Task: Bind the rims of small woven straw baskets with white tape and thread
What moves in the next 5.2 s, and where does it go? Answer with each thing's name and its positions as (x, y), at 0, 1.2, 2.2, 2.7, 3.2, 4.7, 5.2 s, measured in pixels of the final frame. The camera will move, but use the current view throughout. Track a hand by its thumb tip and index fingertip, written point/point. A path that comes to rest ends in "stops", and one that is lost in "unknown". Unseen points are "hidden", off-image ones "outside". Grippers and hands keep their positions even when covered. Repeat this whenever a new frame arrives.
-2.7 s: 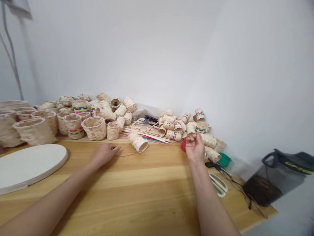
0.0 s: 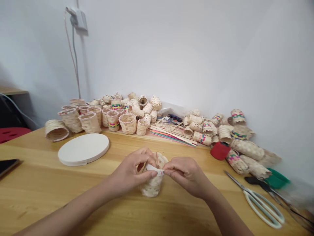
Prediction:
small woven straw basket with white rim: (153, 176) (156, 170) (141, 180) (146, 174) (151, 168) (153, 156) (154, 158)
needle with red thread: (164, 170) (171, 171) (196, 153) (192, 146) (209, 167) (167, 149) (172, 147)
left hand: (158, 170)/(156, 174) (155, 178)/(155, 182) (137, 162)/(134, 163) unknown
right hand: (166, 170)/(162, 174) (172, 158)/(169, 163) (310, 116)/outside outside (261, 107)/(262, 98) (166, 165)/(159, 168) (163, 168)/(158, 172)

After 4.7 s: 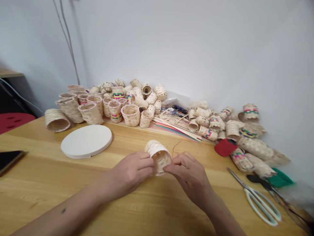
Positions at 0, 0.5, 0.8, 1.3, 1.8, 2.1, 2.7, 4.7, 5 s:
small woven straw basket with white rim: (158, 157) (159, 159) (159, 160) (160, 170) (154, 172) (152, 168) (151, 172) (135, 132) (140, 134)
needle with red thread: (174, 151) (178, 148) (178, 148) (174, 151) (158, 178) (157, 170) (156, 166) (167, 161) (159, 143)
left hand: (153, 171)/(153, 178) (154, 171)/(155, 178) (155, 173)/(156, 179) (157, 181)/(160, 186) (156, 176)/(158, 182) (152, 166)/(152, 174) (150, 164)/(150, 171) (135, 141)/(139, 141) (139, 146)/(144, 145)
right hand: (172, 168)/(164, 171) (169, 169)/(163, 173) (168, 169)/(162, 175) (167, 173)/(162, 182) (159, 171)/(160, 179) (160, 159)/(155, 166) (160, 156)/(156, 162) (191, 169)/(189, 163) (146, 151)/(147, 149)

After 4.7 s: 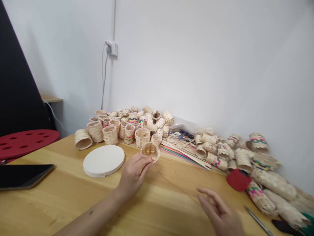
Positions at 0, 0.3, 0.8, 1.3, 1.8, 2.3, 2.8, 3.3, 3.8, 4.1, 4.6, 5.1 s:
small woven straw basket with white rim: (150, 154) (154, 156) (151, 159) (161, 181) (161, 184) (160, 176) (161, 175) (161, 175) (157, 163) (157, 162) (157, 164) (154, 160)
needle with red thread: (177, 187) (169, 167) (169, 167) (183, 172) (171, 177) (181, 171) (173, 171) (173, 170) (178, 169) (177, 169) (176, 170) (174, 170)
left hand: (150, 163)/(153, 163) (152, 168)/(157, 167) (152, 166)/(155, 167) (157, 175)/(163, 167) (161, 178)/(160, 182) (158, 171)/(157, 175) (159, 171)/(157, 176) (159, 171)/(158, 176) (157, 172)/(161, 172) (156, 172)/(162, 172) (160, 175)/(164, 175) (156, 169)/(161, 170)
right hand: (201, 197)/(199, 192) (158, 173)/(157, 172) (177, 167)/(175, 165) (166, 179)/(164, 185) (169, 174)/(167, 166) (170, 175)/(168, 179) (171, 174)/(165, 172) (170, 175)/(164, 172) (170, 177)/(164, 175) (169, 177)/(164, 180) (167, 177)/(163, 180) (166, 176)/(164, 174)

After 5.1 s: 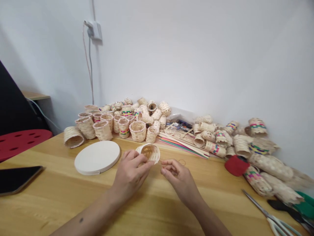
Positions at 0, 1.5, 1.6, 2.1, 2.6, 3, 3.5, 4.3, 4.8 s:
small woven straw basket with white rim: (149, 154) (159, 166) (159, 167) (167, 193) (166, 213) (164, 207) (164, 206) (163, 208) (163, 202)
needle with red thread: (172, 163) (174, 165) (173, 166) (171, 193) (184, 190) (171, 209) (180, 172) (167, 195) (181, 175)
left hand: (151, 164)/(157, 164) (160, 175)/(162, 181) (160, 177)/(161, 184) (167, 199)/(166, 206) (163, 210)/(162, 215) (162, 198)/(161, 204) (161, 195)/(161, 201) (162, 195)/(163, 201) (162, 196)/(165, 200)
right hand: (163, 170)/(161, 167) (163, 171)/(163, 179) (163, 170)/(163, 177) (173, 161)/(171, 167) (212, 144)/(212, 153) (168, 190)/(168, 194) (196, 154)/(196, 160) (165, 182)/(172, 190) (177, 163)/(182, 172)

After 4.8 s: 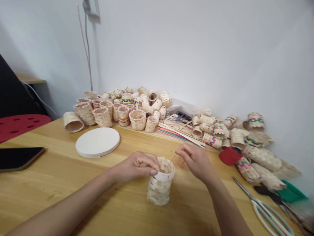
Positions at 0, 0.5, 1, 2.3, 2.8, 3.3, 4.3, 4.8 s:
small woven straw basket with white rim: (160, 182) (158, 159) (157, 152) (162, 164) (160, 162) (160, 165) (153, 152) (126, 128)
needle with red thread: (178, 161) (175, 155) (167, 156) (164, 171) (162, 169) (159, 175) (162, 151) (177, 141)
left hand: (160, 176)/(162, 181) (155, 160)/(158, 160) (155, 162)/(157, 168) (158, 171)/(159, 176) (158, 167)/(158, 173) (160, 170)/(160, 175) (153, 154)/(154, 157) (128, 131)/(131, 132)
right hand: (175, 150)/(179, 158) (189, 143)/(183, 136) (171, 156)/(165, 161) (166, 164)/(164, 171) (164, 165)/(161, 168) (166, 166)/(165, 170) (144, 183)/(138, 188) (213, 139)/(214, 140)

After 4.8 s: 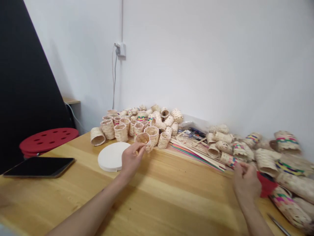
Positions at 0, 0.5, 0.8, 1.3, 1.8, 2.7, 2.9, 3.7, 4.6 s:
small woven straw basket with white rim: (143, 144) (166, 160) (164, 158) (152, 148) (159, 157) (173, 189) (171, 181) (169, 177) (168, 176)
needle with red thread: (191, 160) (175, 171) (177, 179) (169, 199) (187, 183) (181, 183) (185, 172) (176, 172) (176, 174)
left hand: (145, 147)/(147, 148) (165, 170)/(168, 170) (164, 168)/(168, 168) (153, 154)/(156, 154) (156, 155)/(159, 152) (173, 181)/(175, 180) (170, 172)/(170, 178) (170, 172)/(171, 175) (169, 173)/(172, 176)
right hand: (234, 162)/(235, 163) (172, 176)/(172, 173) (167, 188)/(165, 194) outside (188, 168)/(184, 168) (180, 178)/(178, 184) (185, 173)/(183, 163) (179, 175)/(174, 175) (179, 176)/(174, 176)

